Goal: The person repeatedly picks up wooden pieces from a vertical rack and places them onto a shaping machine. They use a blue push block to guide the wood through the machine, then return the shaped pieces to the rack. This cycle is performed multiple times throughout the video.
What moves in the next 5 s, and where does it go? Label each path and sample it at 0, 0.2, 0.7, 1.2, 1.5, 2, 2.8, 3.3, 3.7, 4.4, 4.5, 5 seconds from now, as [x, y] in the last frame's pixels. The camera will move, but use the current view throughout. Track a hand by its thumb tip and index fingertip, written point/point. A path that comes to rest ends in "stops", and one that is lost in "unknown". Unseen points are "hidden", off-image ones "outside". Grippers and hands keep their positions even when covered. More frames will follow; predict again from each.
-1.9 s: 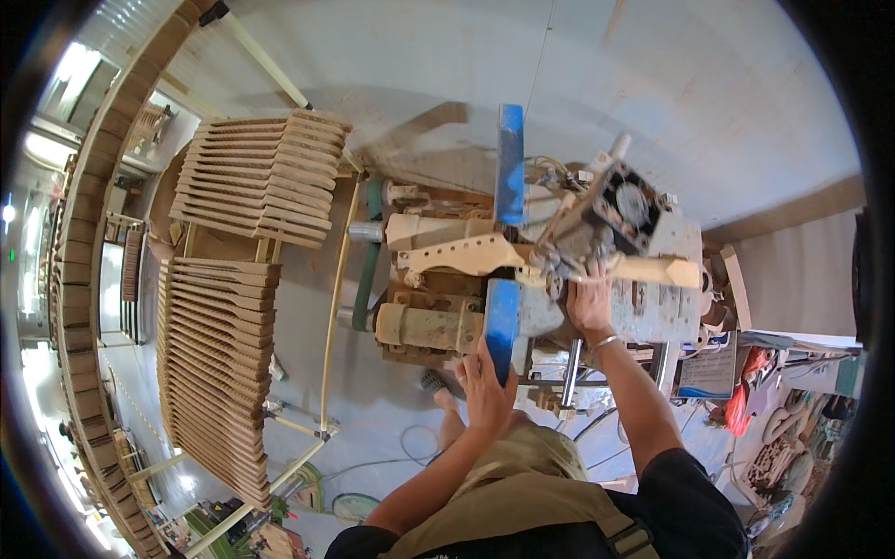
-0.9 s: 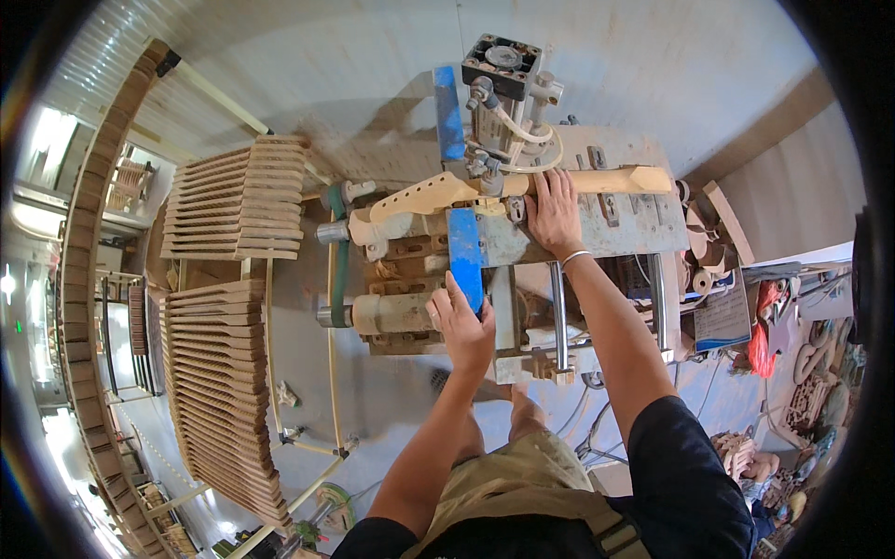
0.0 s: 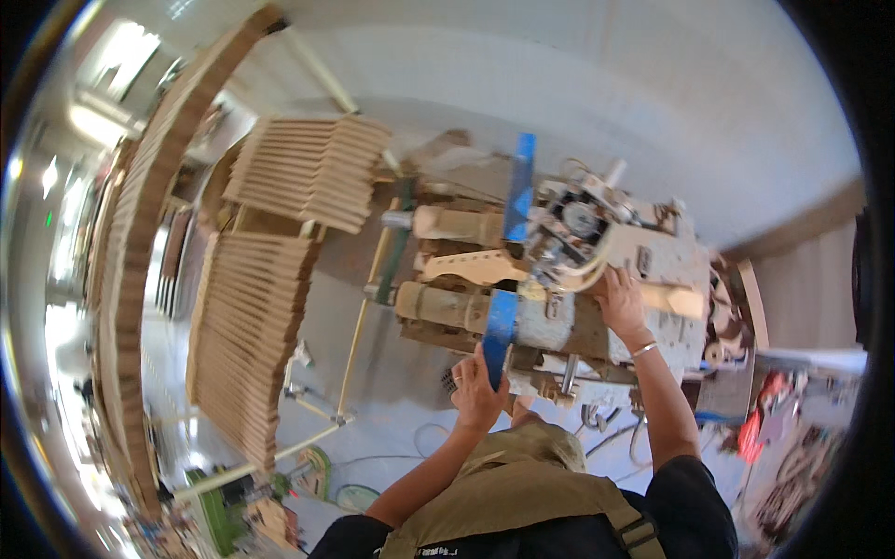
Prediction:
wooden guitar neck: [566, 279] [567, 276] [511, 286] [314, 282] [278, 210] [277, 226] stops
wooden guitar neck: [291, 212] [291, 212] [291, 212] [291, 212] [291, 212] [291, 212] [275, 201] [280, 255] [330, 290] [538, 391] [559, 348] [566, 267]
sliding machine carriage with blue handle and clamp: [587, 296] [597, 293] [610, 290] [606, 300] [606, 300] [606, 300] [606, 300] [606, 300] [606, 300] [606, 300] [606, 300] [596, 299]
left hand: [503, 377]/[480, 345] [507, 368]/[483, 335] [519, 360]/[505, 332] [274, 291]/[290, 278] [321, 375]/[318, 369] [341, 408]/[336, 404] [345, 410]/[342, 406] [330, 378]/[334, 365] [363, 418]/[361, 403] [444, 377]/[454, 348] [487, 371]/[482, 342] [510, 373]/[498, 345]
right hand: [601, 300]/[609, 265] [603, 292]/[602, 269] [562, 356]/[572, 333] [368, 352]/[370, 317] [288, 223]/[287, 205] [286, 229]/[293, 227] [284, 209]/[287, 207] [278, 331]/[281, 328] [334, 388]/[322, 353] [552, 411]/[541, 385] [578, 368]/[572, 349] [595, 292]/[591, 275]

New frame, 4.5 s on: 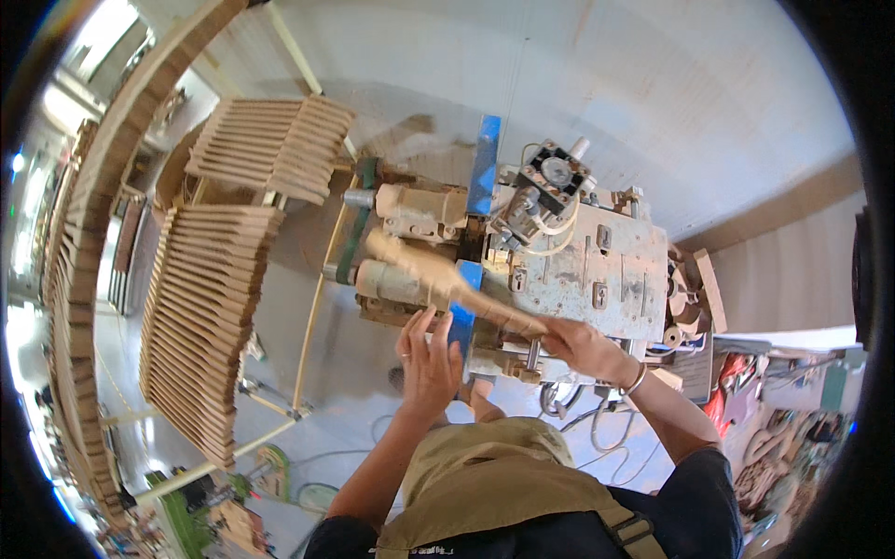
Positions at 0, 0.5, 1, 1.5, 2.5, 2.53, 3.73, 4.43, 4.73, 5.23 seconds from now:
wooden guitar neck: [520, 321] [517, 248] [516, 248] [518, 254] [532, 256] [533, 255] [506, 328] [523, 215] [530, 195] [530, 203]
sliding machine carriage with blue handle and clamp: [571, 279] [553, 277] [551, 279] [548, 283] [541, 286] [540, 285] [547, 347] [545, 258] [544, 238] [545, 239]
left hand: [449, 348]/[444, 316] [471, 353]/[458, 324] [470, 355]/[461, 324] [473, 357]/[449, 324] [461, 359]/[438, 333] [461, 360]/[438, 334] [457, 428]/[431, 401] [470, 326]/[443, 296] [471, 297]/[446, 269] [472, 301]/[446, 277]
right hand: [542, 339]/[534, 321] [552, 269]/[546, 253] [549, 264]/[544, 249] [546, 263]/[535, 248] [528, 268]/[545, 242] [527, 268]/[547, 242] [538, 381]/[544, 362] [538, 234]/[538, 213] [537, 210]/[540, 190] [533, 213]/[553, 197]

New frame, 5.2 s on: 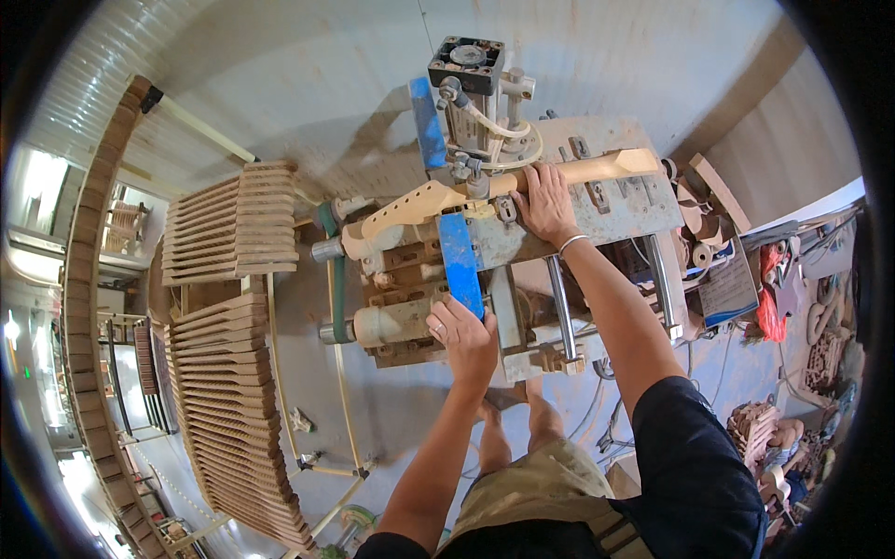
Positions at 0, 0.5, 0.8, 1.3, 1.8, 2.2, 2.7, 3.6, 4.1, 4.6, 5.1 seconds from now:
wooden guitar neck: [506, 184] [529, 242] [526, 244] [526, 247] [389, 364] [238, 326] [218, 292] hidden hidden hidden hidden
sliding machine carriage with blue handle and clamp: [538, 214] [559, 271] [561, 269] [566, 253] stops
tubular rack of guitar necks: [214, 307] [214, 307] [214, 307] [214, 307] [214, 307] [214, 307] [214, 307] [218, 417] [237, 408] [237, 438] [193, 453]
left hand: [486, 312]/[449, 298] [504, 378]/[467, 360] [505, 378]/[470, 361] [515, 370]/[474, 352] [363, 346]/[387, 344] [231, 390]/[236, 380] [316, 503]/[315, 501] [186, 508]/[181, 501] [180, 500]/[176, 490] [196, 525]/[194, 515] [212, 557]/[210, 549]
right hand: [515, 192]/[529, 167] [537, 249]/[550, 221] [561, 254]/[562, 221] [567, 253]/[554, 223] [472, 395]/[455, 362] [283, 332]/[276, 315] [230, 294]/[228, 284] [162, 187]/[163, 188] [161, 166]/[166, 165] [166, 217]/[150, 203] [98, 333]/[102, 336]

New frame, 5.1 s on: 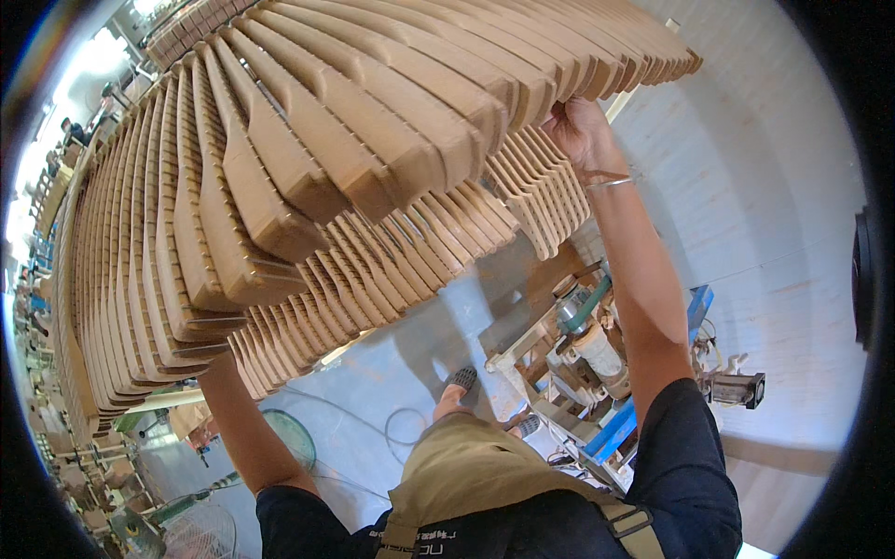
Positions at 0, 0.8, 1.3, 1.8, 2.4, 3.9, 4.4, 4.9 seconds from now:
wooden guitar neck: hidden hidden [461, 206] [462, 190] [522, 355] [661, 384] stops
tubular rack of guitar necks: [406, 217] [410, 192] [467, 204] stops
left hand: [183, 279]/[188, 266] [229, 288]/[241, 278] [445, 186]/[441, 188] [444, 178]/[443, 179] [445, 395]/[441, 379] [614, 425]/[630, 410] [612, 426]/[632, 411] [619, 427]/[637, 410]
right hand: [557, 66]/[539, 63] [472, 93]/[454, 83] [563, 390]/[545, 391] [572, 414]/[557, 406] [562, 443]/[565, 422] [674, 410]/[673, 397] [675, 401]/[683, 388] [676, 413]/[684, 397]

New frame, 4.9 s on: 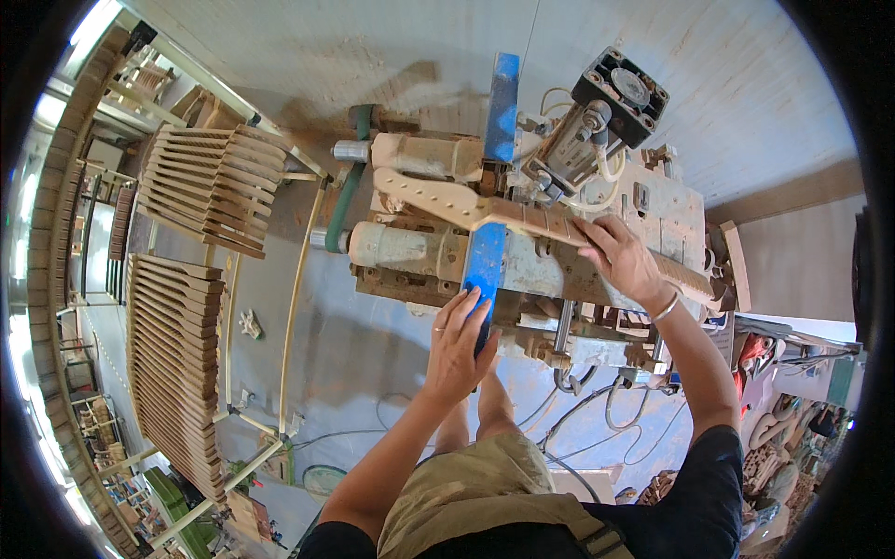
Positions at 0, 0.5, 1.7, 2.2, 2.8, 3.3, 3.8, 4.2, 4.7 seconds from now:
wooden guitar neck: [552, 226] [519, 293] [544, 205] [542, 209] [553, 209] [560, 208] [565, 208] [560, 219] [552, 286]
sliding machine carriage with blue handle and clamp: [585, 252] [590, 248] [578, 244] [576, 245] [577, 245] [581, 242] [582, 245] [575, 258] [571, 321]
left hand: [490, 333]/[489, 300] [463, 261]/[464, 240] [503, 341]/[500, 316] [497, 346]/[497, 316] [484, 331]/[463, 290] [480, 330]/[452, 288] [474, 327]/[447, 292] [472, 344]/[447, 311] [468, 404]/[439, 376]
right hand: [582, 251]/[580, 220] [562, 333]/[558, 286] [582, 227]/[570, 202] [587, 228]/[562, 205] [564, 219]/[560, 199] [563, 218]/[554, 195] [561, 221]/[580, 190] [558, 232]/[574, 208] [553, 301]/[570, 274]

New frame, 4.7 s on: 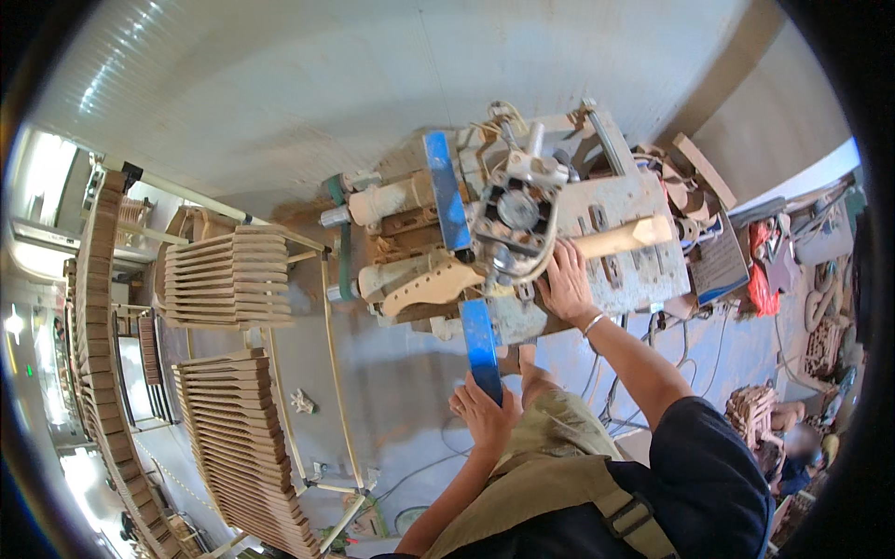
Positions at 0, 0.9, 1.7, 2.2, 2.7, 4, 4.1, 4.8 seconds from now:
wooden guitar neck: [531, 261] [507, 198] [496, 154] [510, 203] [521, 217] [238, 348] [233, 349] [262, 336]
sliding machine carriage with blue handle and clamp: [559, 284] [537, 206] [525, 174] [539, 224] [541, 222] [532, 202] stops
left hand: [503, 387]/[468, 371] [489, 301]/[454, 286] [474, 252]/[438, 239] [489, 314]/[453, 297] [492, 320]/[455, 304] [259, 391]/[245, 389] [271, 399]/[256, 397] [386, 472]/[380, 469]
right hand: [538, 274]/[542, 246] [524, 201]/[515, 178] [504, 160]/[511, 136] [524, 209]/[529, 182] [561, 214]/[547, 192] [269, 365]/[255, 342] [259, 360]/[247, 340] [240, 338]/[240, 333]

